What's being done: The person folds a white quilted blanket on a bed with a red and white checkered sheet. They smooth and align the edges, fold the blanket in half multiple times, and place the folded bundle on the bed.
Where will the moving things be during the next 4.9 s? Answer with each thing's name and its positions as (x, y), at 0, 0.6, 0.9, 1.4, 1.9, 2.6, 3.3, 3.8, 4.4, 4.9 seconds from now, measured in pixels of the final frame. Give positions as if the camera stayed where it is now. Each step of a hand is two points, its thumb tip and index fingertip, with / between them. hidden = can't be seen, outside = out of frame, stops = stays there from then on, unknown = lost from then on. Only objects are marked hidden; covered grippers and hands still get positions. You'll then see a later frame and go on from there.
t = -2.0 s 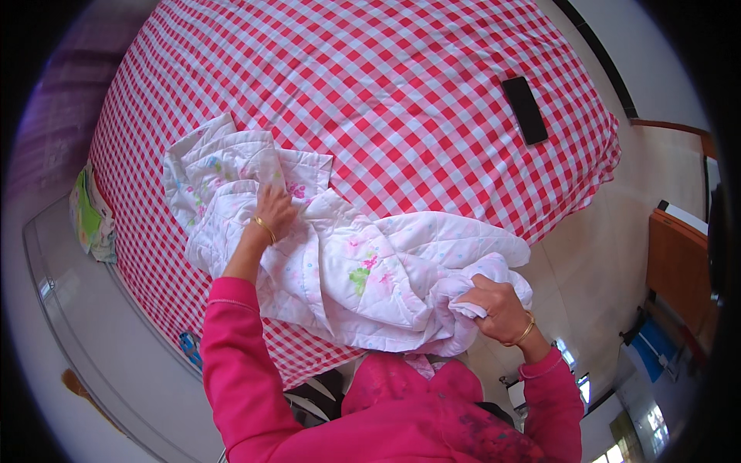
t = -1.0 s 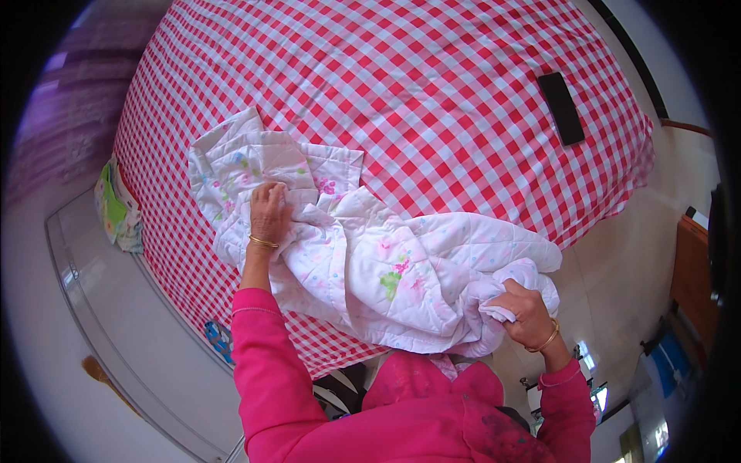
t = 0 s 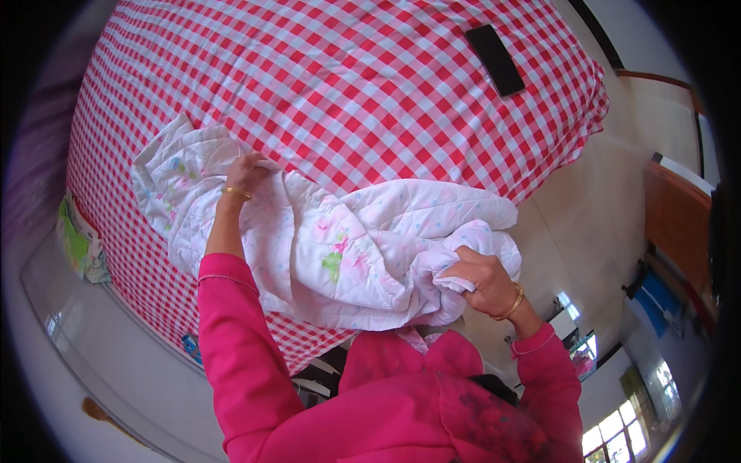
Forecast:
white quilted blanket: (324, 241) (311, 292) (327, 347) outside outside outside outside outside hidden outside
left hand: (265, 168)/(267, 164) (153, 327)/(150, 323) (213, 425)/(210, 423) outside outside outside outside outside outside outside
right hand: (459, 284)/(447, 276) (519, 282)/(518, 277) (560, 289)/(560, 285) (602, 355)/(602, 354) (654, 401)/(657, 395) unknown

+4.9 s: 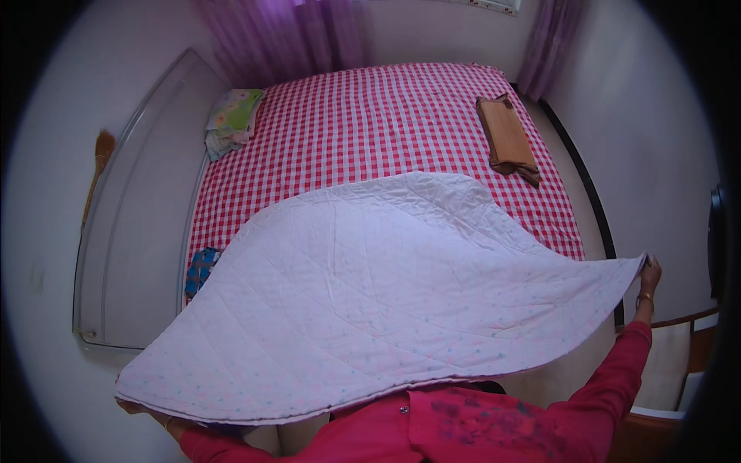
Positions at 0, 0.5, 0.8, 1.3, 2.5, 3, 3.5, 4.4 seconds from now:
white quilted blanket: (370, 295) (346, 273) (347, 256) (374, 251) (354, 233) (213, 162) (230, 182) (256, 37)
left hand: (121, 387)/(121, 380) (241, 269)/(239, 260) (352, 268)/(352, 263) (370, 279)/(378, 280) (215, 123)/(215, 119) unknown
right hand: (646, 257)/(645, 253) (505, 200)/(502, 189) (381, 258)/(370, 245) (378, 254)/(373, 231) (485, 336)/(484, 332) (641, 104)/(641, 95) (614, 8)/(619, 18) unknown

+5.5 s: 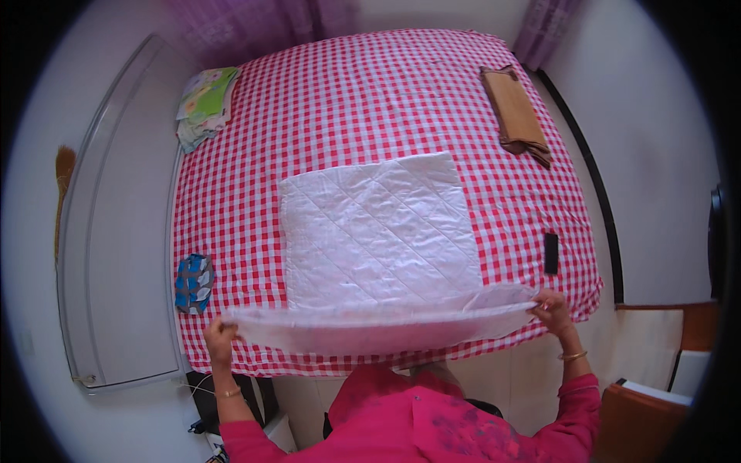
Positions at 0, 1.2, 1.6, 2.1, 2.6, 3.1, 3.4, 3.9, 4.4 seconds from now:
white quilted blanket: (380, 257) (381, 228) (378, 236) (375, 228) (325, 139) (379, 259) (393, 257) (392, 247) (396, 246)
left hand: (232, 324)/(235, 319) (290, 275)/(274, 261) (301, 304)/(305, 302) (259, 256)/(252, 251) (327, 62)/(303, 38) (443, 343)/(448, 335) (407, 319)/(412, 305) (358, 244)/(351, 225) (355, 233)/(346, 212)
right hand: (530, 310)/(536, 305) (477, 234)/(485, 229) (479, 246)/(477, 253) (466, 248)/(464, 247) (331, 292)/(332, 285) (485, 322)/(481, 323) (471, 310)/(474, 304) (443, 210)/(447, 202) (460, 188)/(461, 194)

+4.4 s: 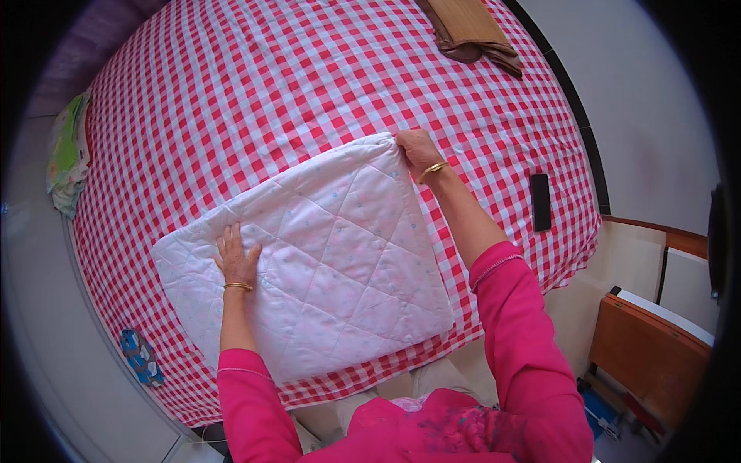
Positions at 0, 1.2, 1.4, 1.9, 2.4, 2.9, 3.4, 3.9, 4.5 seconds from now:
white quilted blanket: (313, 260) (358, 246) (348, 249) (347, 247) (369, 239) (361, 244) (325, 266) (300, 294) (209, 309)
left hand: (258, 249)/(236, 225) (314, 241)/(307, 242) (303, 243)/(300, 242) (319, 257)/(320, 231) (318, 183)/(319, 165) (377, 183)/(378, 148) (362, 219)/(353, 193) (287, 303)/(263, 283) (199, 352)/(206, 336)
right hand: (391, 140)/(395, 149) (430, 297)/(436, 279) (429, 297)/(432, 282) (427, 300)/(425, 294) (428, 305)/(430, 292) (423, 292)/(428, 286) (422, 287)/(435, 269) (433, 301)/(425, 281) (192, 375)/(182, 339)

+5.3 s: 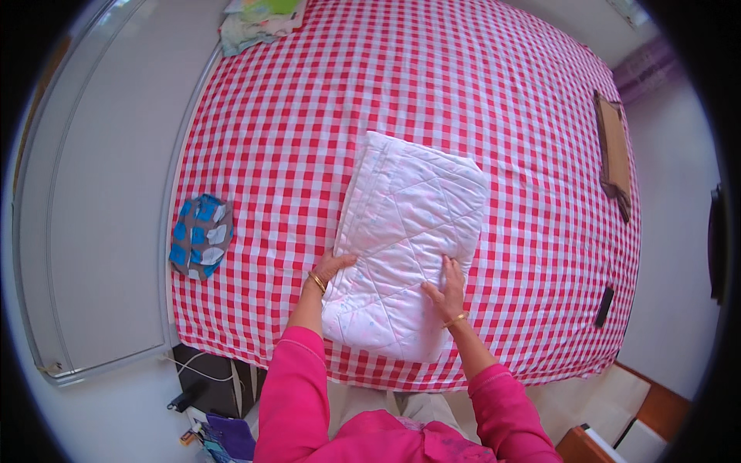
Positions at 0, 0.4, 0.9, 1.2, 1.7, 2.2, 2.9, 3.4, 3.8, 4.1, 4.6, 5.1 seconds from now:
white quilted blanket: (403, 245) (391, 190) (404, 261) (412, 266) (416, 272) (403, 265) (389, 267) (263, 159) (209, 136) (224, 142) (220, 133) (220, 133)
left hand: (353, 260)/(351, 248) (371, 291)/(356, 249) (431, 330)/(433, 296) (360, 323)/(348, 302) (346, 350)/(344, 340) (362, 345)/(354, 336) (330, 323)/(336, 311) (217, 248)/(222, 236) (174, 203)/(181, 196) (206, 201)/(205, 203) (261, 285)/(266, 289) (416, 337)/(425, 335)
right hand: (425, 285)/(448, 258) (381, 264)/(385, 232) (442, 309)/(432, 305) (443, 283)/(459, 262) (476, 251)/(479, 245) (466, 254)/(474, 250) (463, 270)/(457, 262) (325, 129)/(320, 132) (247, 93)/(257, 95) (273, 237)/(287, 231) (366, 314)/(368, 307) (496, 374)/(489, 365)

